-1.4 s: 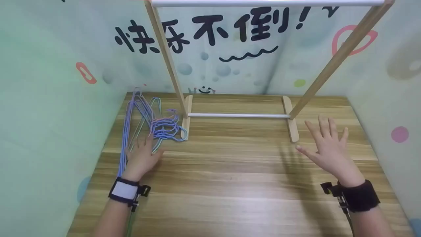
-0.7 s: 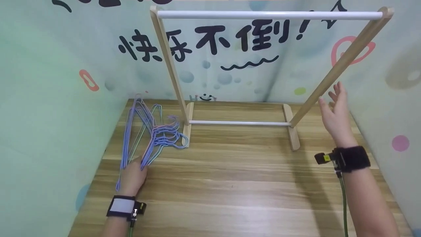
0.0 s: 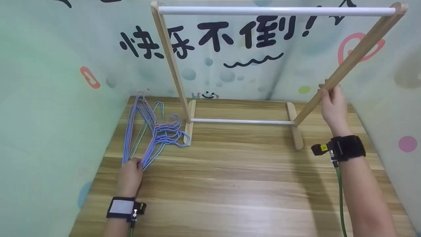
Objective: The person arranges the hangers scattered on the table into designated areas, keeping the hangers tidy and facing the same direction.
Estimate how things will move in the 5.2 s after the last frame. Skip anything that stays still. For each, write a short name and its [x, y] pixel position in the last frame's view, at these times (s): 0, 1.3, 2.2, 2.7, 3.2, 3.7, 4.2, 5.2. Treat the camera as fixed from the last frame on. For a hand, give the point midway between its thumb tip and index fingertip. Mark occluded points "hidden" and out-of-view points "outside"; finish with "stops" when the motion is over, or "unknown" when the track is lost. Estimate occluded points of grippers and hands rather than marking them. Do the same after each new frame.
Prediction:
pink wire hanger: [150, 130] [135, 130] [120, 114] [104, 109] [181, 113] [243, 105] [251, 85] [295, 59]
left hand: [140, 157] [132, 158] [121, 155] [102, 161] [138, 159] [188, 139] [204, 122] [246, 102]

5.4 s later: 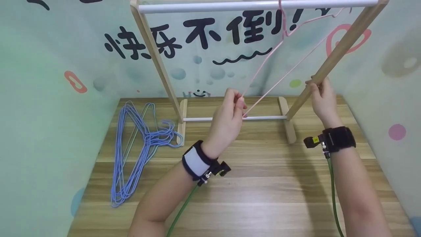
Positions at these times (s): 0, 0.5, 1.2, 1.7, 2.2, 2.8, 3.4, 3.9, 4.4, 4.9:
pink wire hanger: [289, 49] [302, 40] [321, 44] [332, 44] [335, 45] [338, 45] [336, 46] [330, 62] [327, 68] [327, 68]
left hand: [242, 95] [259, 86] [279, 86] [288, 90] [290, 93] [296, 99] [298, 101] [296, 103] [263, 106] [220, 116]

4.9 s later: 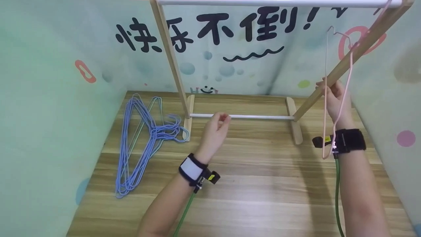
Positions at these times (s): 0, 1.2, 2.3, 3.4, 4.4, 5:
blue wire hanger: hidden [140, 134] [139, 134] [134, 129] [126, 117] [123, 101]
left hand: [229, 112] [151, 124] [141, 133] [139, 134] [121, 128] [118, 121]

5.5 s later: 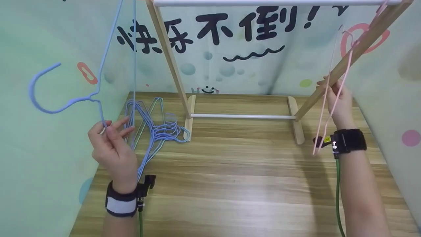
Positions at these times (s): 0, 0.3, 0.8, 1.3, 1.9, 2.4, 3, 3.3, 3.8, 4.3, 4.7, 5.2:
blue wire hanger: [116, 95] [115, 98] [174, 102] [241, 97] [250, 74] [265, 57] [298, 45] [314, 45] [324, 44] [327, 45] stops
left hand: [111, 120] [113, 121] [161, 131] [207, 128] [234, 103] [250, 80] [282, 68] [298, 65] [309, 63] [312, 65] stops

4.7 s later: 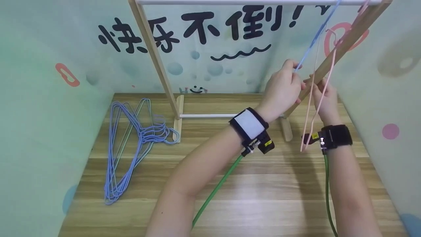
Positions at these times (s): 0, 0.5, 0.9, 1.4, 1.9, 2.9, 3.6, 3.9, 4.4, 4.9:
blue wire hanger: [313, 44] [314, 45] [314, 49] [310, 54] [307, 60] [304, 68] stops
left hand: [299, 65] [299, 65] [301, 66] [298, 70] [293, 82] [247, 101] [175, 133] [140, 141] [133, 155] [130, 155]

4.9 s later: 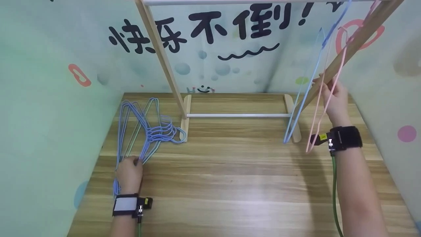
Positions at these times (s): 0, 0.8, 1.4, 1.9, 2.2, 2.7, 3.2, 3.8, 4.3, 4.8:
blue wire hanger: [134, 134] [129, 128] [122, 117] [114, 98] [116, 87] [114, 88] [140, 92] [178, 92] [208, 101] [214, 81]
left hand: [139, 153] [132, 150] [131, 143] [130, 136] [133, 134] [135, 140] [151, 145] [169, 150] [185, 152] [192, 132]

